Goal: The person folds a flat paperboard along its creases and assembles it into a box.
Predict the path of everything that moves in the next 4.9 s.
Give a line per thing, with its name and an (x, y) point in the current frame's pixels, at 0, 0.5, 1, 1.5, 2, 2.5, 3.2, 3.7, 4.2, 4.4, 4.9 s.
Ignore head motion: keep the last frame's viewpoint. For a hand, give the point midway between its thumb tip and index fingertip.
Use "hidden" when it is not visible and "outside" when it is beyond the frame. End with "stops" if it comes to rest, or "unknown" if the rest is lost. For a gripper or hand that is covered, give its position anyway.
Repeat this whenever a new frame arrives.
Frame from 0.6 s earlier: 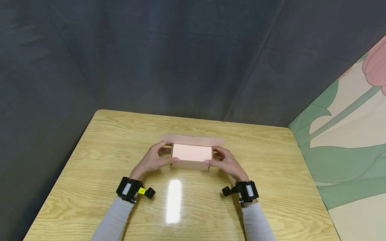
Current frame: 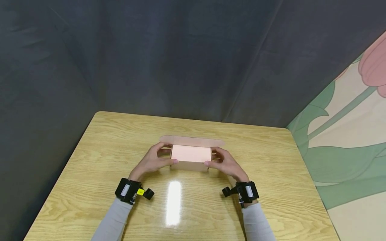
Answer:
left hand: (180, 152) (167, 137) (166, 138) (165, 140) (166, 143) (168, 146) (173, 144) (175, 143) (176, 145) stops
right hand: (210, 156) (225, 142) (228, 142) (227, 144) (226, 145) (223, 147) (220, 146) (218, 146) (216, 149) stops

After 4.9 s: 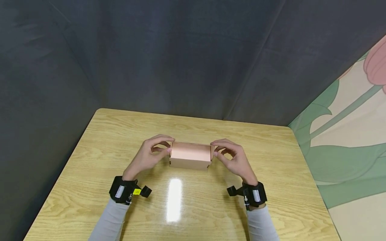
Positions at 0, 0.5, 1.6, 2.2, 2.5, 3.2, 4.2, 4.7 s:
left hand: (177, 145) (177, 148) (178, 153) (177, 154) (178, 151) (178, 145) (179, 147) (179, 151)
right hand: (217, 149) (217, 152) (216, 157) (215, 159) (215, 156) (214, 150) (213, 152) (212, 154)

